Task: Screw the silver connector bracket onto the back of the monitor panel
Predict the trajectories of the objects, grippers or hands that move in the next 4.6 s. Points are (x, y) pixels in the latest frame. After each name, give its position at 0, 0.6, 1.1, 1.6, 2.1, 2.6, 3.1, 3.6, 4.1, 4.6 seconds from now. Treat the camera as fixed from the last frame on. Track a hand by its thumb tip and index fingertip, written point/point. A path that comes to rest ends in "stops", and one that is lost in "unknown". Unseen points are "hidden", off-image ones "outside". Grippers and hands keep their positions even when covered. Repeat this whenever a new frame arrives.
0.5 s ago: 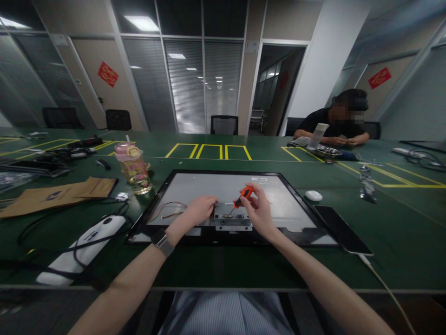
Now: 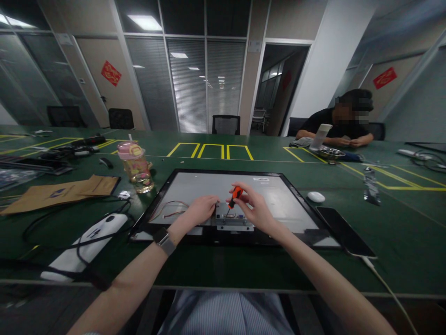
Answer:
right hand: (236, 200)/(231, 187) (232, 195)/(232, 185) (238, 195)/(233, 187) (239, 195)/(233, 184) (244, 191)/(236, 183) (245, 191)/(237, 178) (246, 191)/(238, 179) (245, 192)/(236, 179) (244, 192)/(235, 185) (247, 188)/(238, 187)

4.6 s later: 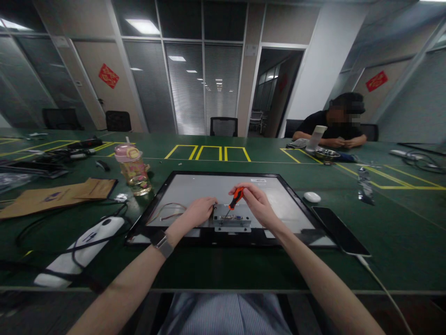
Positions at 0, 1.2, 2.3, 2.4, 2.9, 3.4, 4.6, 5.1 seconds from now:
orange and black screwdriver: (233, 201) (234, 201) (232, 202) (233, 202) (233, 203) (232, 201) (249, 199) (249, 199)
right hand: (244, 190)/(235, 188) (245, 189)/(236, 185) (237, 197)/(231, 190) (237, 197)/(232, 190) (237, 197)/(232, 191) (237, 197)/(233, 186) (248, 190)/(248, 181) (248, 193)/(245, 186)

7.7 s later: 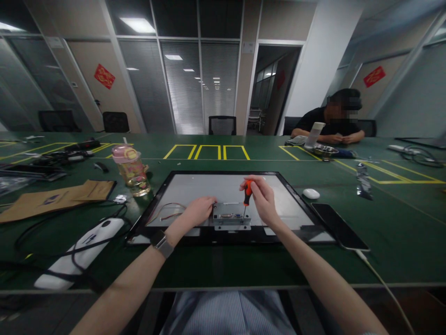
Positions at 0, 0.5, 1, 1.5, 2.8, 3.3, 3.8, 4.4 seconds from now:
right hand: (252, 183)/(245, 181) (255, 182)/(246, 183) (251, 183)/(244, 186) (250, 185)/(244, 189) (249, 186)/(243, 188) (248, 188)/(244, 190) (247, 188)/(243, 189) (245, 190)/(237, 184)

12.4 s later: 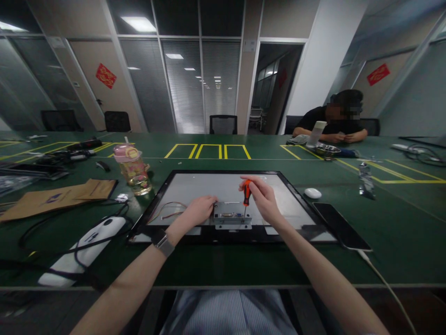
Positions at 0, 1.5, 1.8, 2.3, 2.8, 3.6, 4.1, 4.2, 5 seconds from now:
right hand: (250, 184)/(242, 181) (244, 189)/(244, 183) (252, 187)/(244, 181) (251, 186)/(245, 188) (254, 185)/(247, 183) (248, 189)/(245, 187) (246, 190)/(243, 188) (249, 189)/(244, 183) (244, 195)/(238, 191)

